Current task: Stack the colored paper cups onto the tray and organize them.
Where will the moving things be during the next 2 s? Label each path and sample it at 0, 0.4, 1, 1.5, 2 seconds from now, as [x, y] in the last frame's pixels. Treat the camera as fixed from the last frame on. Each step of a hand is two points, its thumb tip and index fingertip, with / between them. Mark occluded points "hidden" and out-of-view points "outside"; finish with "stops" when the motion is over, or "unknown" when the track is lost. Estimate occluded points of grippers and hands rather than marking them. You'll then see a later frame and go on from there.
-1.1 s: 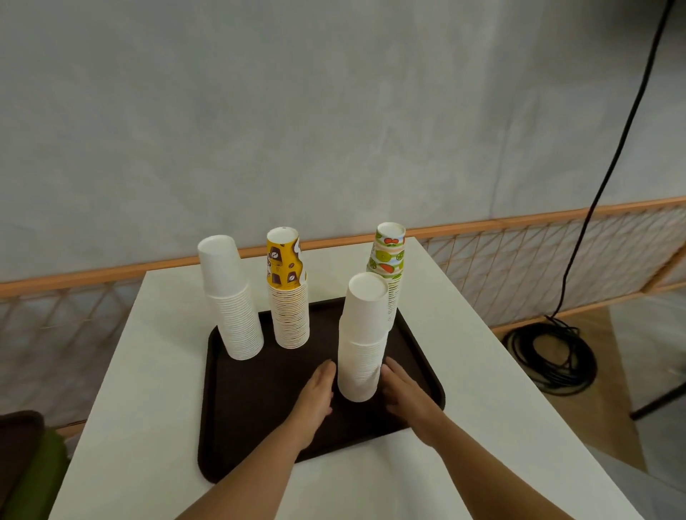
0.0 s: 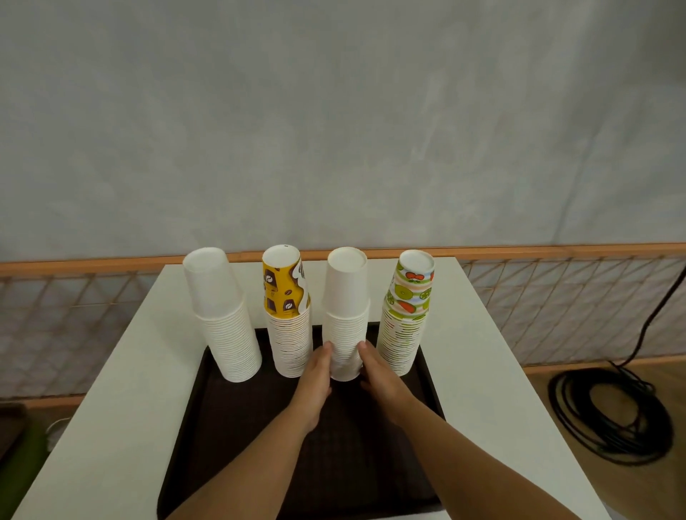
left hand: [330, 341]/[326, 339] [330, 338]/[325, 335] [376, 366]/[371, 355] [386, 344]/[380, 335] [383, 345]/[376, 339]
right hand: [355, 340]/[357, 335] [352, 334]/[357, 330] [420, 365]/[426, 346] [401, 344]/[406, 325] [406, 342]/[411, 326]

